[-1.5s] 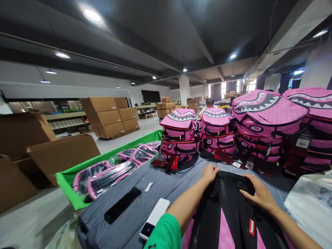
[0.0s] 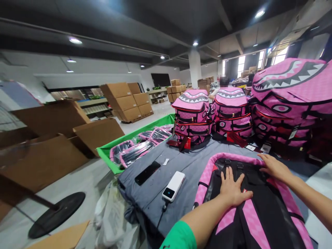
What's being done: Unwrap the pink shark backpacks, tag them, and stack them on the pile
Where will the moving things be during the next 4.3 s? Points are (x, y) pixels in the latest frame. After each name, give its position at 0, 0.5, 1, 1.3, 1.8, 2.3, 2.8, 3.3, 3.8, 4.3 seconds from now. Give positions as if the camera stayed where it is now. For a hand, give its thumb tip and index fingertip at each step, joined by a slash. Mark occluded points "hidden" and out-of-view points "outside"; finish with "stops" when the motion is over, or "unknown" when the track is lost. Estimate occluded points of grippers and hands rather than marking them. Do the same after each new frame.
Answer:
pink and black shark backpack: (246, 207) (245, 206) (244, 217) (245, 219) (247, 219) (251, 226) (241, 209) (235, 208) (239, 201) (238, 200)
left hand: (254, 192)/(242, 174) (251, 188)/(242, 172) (254, 212)/(254, 210) outside (244, 232)/(249, 204) outside/(251, 218) (237, 180)/(229, 165) (252, 199)/(248, 181) stops
right hand: (260, 168)/(253, 159) (256, 170)/(254, 164) (242, 207)/(237, 193) (242, 201)/(238, 189) outside (252, 189)/(245, 175) (246, 186)/(243, 175) (258, 181)/(250, 171) outside outside

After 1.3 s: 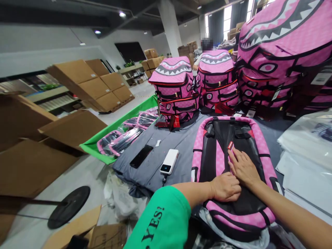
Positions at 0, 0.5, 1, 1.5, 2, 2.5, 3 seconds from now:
pink and black shark backpack: (232, 172) (234, 172) (237, 176) (230, 165) (225, 166) (228, 160) (228, 159)
left hand: (241, 195)/(236, 193) (232, 181)/(236, 161) (239, 201)/(237, 170) (226, 145)/(219, 133) (239, 157)/(236, 143) stops
right hand: (231, 160)/(227, 151) (231, 205)/(224, 205) (239, 149)/(232, 139) (234, 148)/(231, 140) (244, 141)/(237, 135) (313, 146)/(317, 154) outside

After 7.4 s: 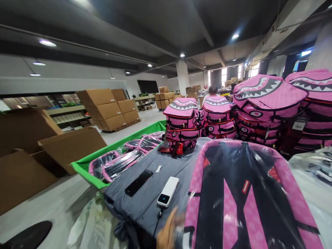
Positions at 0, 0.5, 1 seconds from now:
pink and black shark backpack: (244, 201) (240, 212) (242, 191)
clear plastic bag: (244, 201) (240, 214) (242, 204)
left hand: (177, 208)/(181, 197) (196, 212)/(193, 205) (193, 217)/(188, 218)

